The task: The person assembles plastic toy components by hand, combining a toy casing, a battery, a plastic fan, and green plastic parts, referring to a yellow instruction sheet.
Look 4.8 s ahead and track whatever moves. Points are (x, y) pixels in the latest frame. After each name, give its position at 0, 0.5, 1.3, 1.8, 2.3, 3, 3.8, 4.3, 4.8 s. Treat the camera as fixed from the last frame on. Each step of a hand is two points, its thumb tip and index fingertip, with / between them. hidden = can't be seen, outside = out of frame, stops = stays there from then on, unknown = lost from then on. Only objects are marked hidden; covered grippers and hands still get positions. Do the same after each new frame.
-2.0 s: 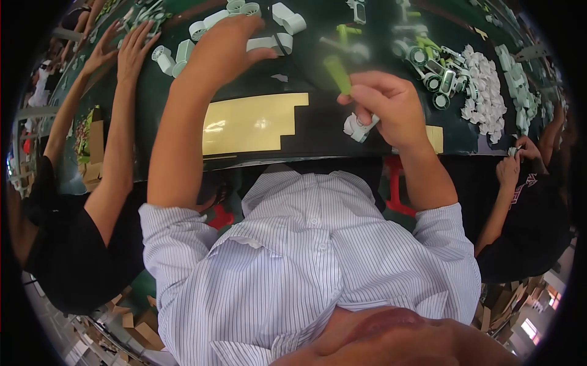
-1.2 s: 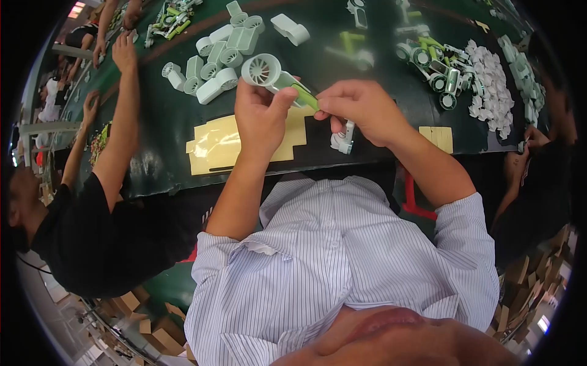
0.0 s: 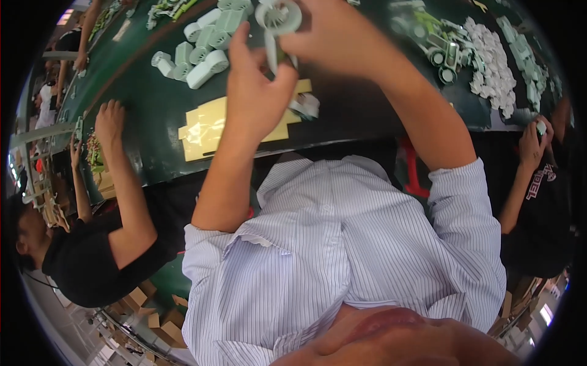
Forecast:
mint-green fan casing with round grille: (277, 30) (244, 85) (283, 79) (285, 95) (284, 91) (286, 87) (280, 80) stops
lime-green cylindrical battery: hidden (243, 102) (282, 92) hidden hidden hidden hidden hidden hidden
mint-green front panel with white fan: (303, 105) (257, 170) (285, 151) (295, 150) (291, 148) (290, 148) (293, 148) (299, 142) (303, 145)
left hand: (289, 63)/(255, 35) (259, 109)/(269, 102) (285, 104)/(285, 91) (290, 104)/(288, 90) (288, 101)/(288, 88) (286, 100)/(288, 88) (288, 101)/(286, 88) (282, 94)/(286, 90) (287, 96)/(279, 82)
right hand: (285, 34)/(281, 8) (308, 95)/(299, 70) (322, 75)/(313, 72) (294, 90)/(287, 81) (294, 82)/(288, 77) (293, 86)/(280, 82) (294, 90)/(280, 79) (290, 78)/(275, 44) (289, 76)/(276, 63)

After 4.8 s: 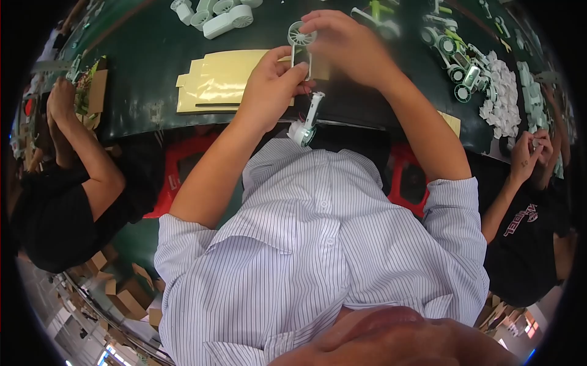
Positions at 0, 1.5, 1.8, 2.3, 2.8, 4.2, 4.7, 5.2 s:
mint-green fan casing with round grille: (301, 48) (276, 22) (306, 20) (310, 63) (345, 107) (402, 180) (277, 53) (296, 52)
mint-green front panel with white fan: (308, 121) (314, 86) (327, 70) (312, 29) (283, 68) (329, 66) (350, 45) (340, 36)
left hand: (306, 65)/(299, 52) (285, 44)/(289, 16) (317, 53)/(312, 14) (331, 96)/(320, 46) (337, 113)/(357, 89) (376, 159)/(411, 153) (301, 66)/(294, 46) (320, 76)/(309, 47)
right hand: (315, 46)/(305, 30) (362, 78)/(324, 121) (347, 68)/(312, 71) (342, 57)/(321, 62) (339, 70)/(321, 71) (328, 88)/(312, 87) (343, 68)/(329, 59) (335, 69)/(320, 54)

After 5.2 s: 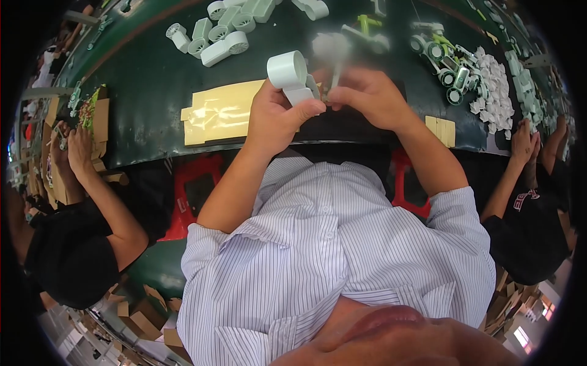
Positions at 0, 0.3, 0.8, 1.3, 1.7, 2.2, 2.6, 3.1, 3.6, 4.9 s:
mint-green fan casing with round grille: (293, 78) (276, 70) (285, 75) (288, 96) (276, 92) (282, 95) (281, 91) (286, 112) (286, 105) (290, 91)
mint-green front panel with white fan: (333, 59) (343, 56) (351, 59) (341, 50) (345, 53) (339, 64) (330, 63) (352, 88) (344, 83) (311, 80)
left hand: (318, 100)/(305, 71) (295, 85)/(291, 60) (305, 89)/(297, 63) (311, 109)/(303, 88) (302, 94)/(290, 75) (315, 100)/(293, 75) (315, 107)/(293, 79) (317, 118)/(305, 84) (310, 114)/(299, 81) (324, 108)/(294, 69)
right hand: (332, 91)/(316, 77) (336, 87)/(323, 69) (340, 90)/(333, 68) (339, 87)/(326, 66) (339, 88)/(332, 72) (334, 95)/(328, 71) (335, 95)/(332, 78) (339, 101)/(333, 75) (339, 97)/(330, 77) (335, 105)/(331, 87)

